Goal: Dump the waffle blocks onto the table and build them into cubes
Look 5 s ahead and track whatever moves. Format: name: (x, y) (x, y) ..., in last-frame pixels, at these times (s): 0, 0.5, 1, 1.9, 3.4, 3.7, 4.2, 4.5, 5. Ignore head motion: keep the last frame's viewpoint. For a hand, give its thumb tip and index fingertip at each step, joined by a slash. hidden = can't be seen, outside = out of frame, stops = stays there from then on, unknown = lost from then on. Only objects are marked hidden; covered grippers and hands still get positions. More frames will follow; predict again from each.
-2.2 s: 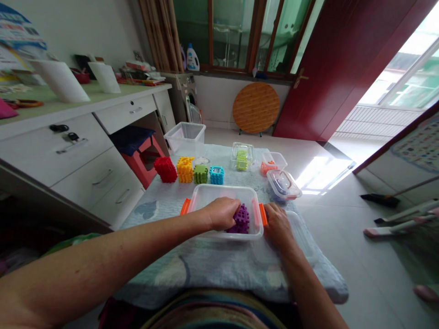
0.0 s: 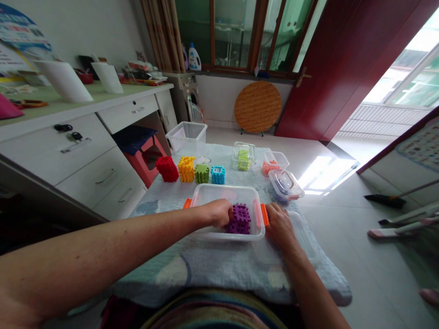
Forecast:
blue waffle blocks with white window: (218, 171) (218, 171) (218, 171) (218, 171) (224, 165) (225, 211) (220, 216) (220, 215) (221, 212)
left hand: (223, 226)/(227, 228) (225, 232)/(229, 227) (227, 228)/(224, 229) (243, 201)/(238, 197) (219, 176)/(227, 162) (219, 222)/(226, 208) (214, 223)/(221, 207) (200, 222)/(206, 228) (203, 225)/(209, 228)

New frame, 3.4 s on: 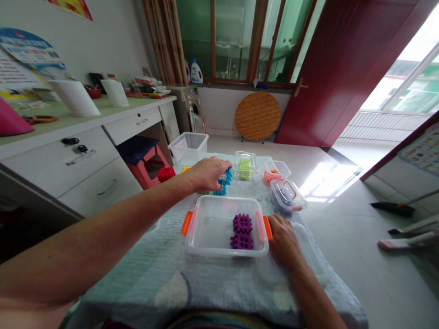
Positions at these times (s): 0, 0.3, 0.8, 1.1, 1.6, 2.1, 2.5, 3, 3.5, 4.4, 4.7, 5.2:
blue waffle blocks with white window: (225, 176) (227, 224) (222, 230) (221, 229) (223, 225) stops
stack of blue waffle blocks: (220, 188) (220, 188) (220, 188) (220, 188) (220, 188) (220, 188) (220, 188) (220, 184) (220, 182) (223, 217) (221, 237) (223, 239)
left hand: (220, 188)/(229, 173) (220, 236)/(228, 221) (216, 238)/(223, 220) (201, 237)/(207, 243) (205, 240)/(211, 242) (208, 233)/(210, 238) (214, 183)/(222, 175) (217, 194)/(225, 181) (218, 189)/(225, 177) (216, 225)/(228, 212) (213, 245)/(221, 235) (214, 248)/(227, 234)

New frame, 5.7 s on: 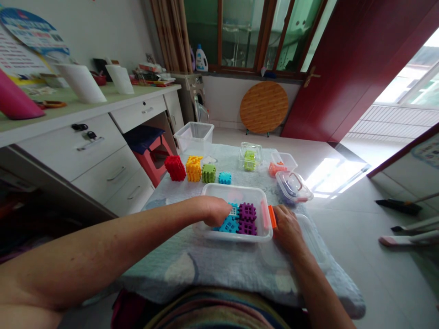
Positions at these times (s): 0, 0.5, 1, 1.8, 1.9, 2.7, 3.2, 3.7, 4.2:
left hand: (217, 223)/(222, 222) (219, 228)/(232, 216) (218, 226)/(222, 221) (227, 220)/(225, 215) (224, 218)/(226, 210) (227, 220)/(231, 205) (226, 169)/(233, 166) (221, 186)/(230, 177) (223, 185)/(230, 178)

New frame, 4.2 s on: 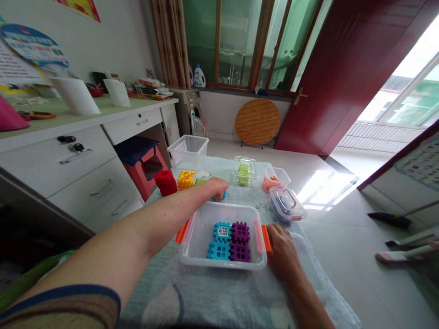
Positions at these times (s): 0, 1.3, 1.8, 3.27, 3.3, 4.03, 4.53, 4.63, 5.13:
stack of blue waffle blocks: (222, 195) (211, 231) (210, 235) (207, 227) stops
stack of green waffle blocks: (200, 187) (200, 187) (200, 187) (200, 187) (200, 187) (203, 188) (218, 191) (219, 211) (207, 241)
left hand: (216, 202)/(224, 193) (211, 235)/(216, 226) (205, 235)/(214, 222) (200, 182)/(207, 180) (199, 183)/(207, 179) (198, 191)/(210, 180) (211, 198)/(226, 184) (210, 217)/(225, 207) (199, 248)/(212, 236)

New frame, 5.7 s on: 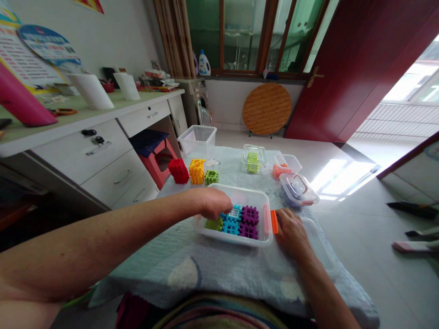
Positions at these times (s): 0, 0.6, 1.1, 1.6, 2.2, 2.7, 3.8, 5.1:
clear lid with orange handle: (300, 247) (300, 247) (300, 247) (293, 245) (303, 247) (262, 215) (228, 214) (234, 214)
left hand: (213, 216)/(224, 220) (223, 196)/(231, 197) (200, 198)/(198, 201) (201, 203)/(200, 196) (194, 207)/(194, 202) (200, 204)/(203, 198) (199, 211)/(204, 202) (211, 225)/(208, 204)
right hand: (275, 220)/(272, 219) (276, 220)/(272, 217) (304, 241)/(297, 234) (302, 244)/(288, 232) (310, 237)/(303, 232) (275, 202)/(266, 197) (241, 208)/(243, 189) (260, 230)/(269, 205)

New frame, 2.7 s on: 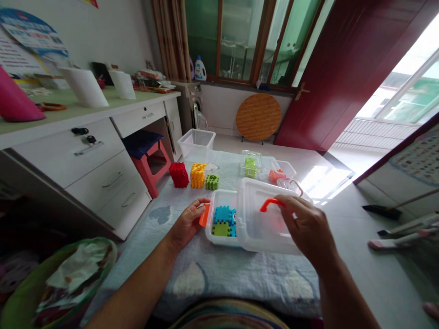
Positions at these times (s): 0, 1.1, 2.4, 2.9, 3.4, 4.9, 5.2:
clear plastic box with orange latches: (239, 220) (238, 223) (240, 224) (243, 224) (243, 219) (227, 154) (226, 157)
clear lid with orange handle: (274, 217) (240, 217) (244, 217) (245, 217) (245, 210) (226, 140) (225, 145)
left hand: (207, 208)/(208, 202) (207, 215)/(209, 206) (221, 228)/(217, 207) (213, 217)/(214, 211) (218, 197)/(215, 192) (214, 198)/(214, 197) (215, 199)/(216, 198)
right hand: (283, 205)/(273, 200) (250, 211)/(250, 193) (267, 232)/(272, 208) (279, 209)/(271, 208) (252, 209)/(243, 202) (230, 139)/(232, 136) (226, 141)/(226, 141)

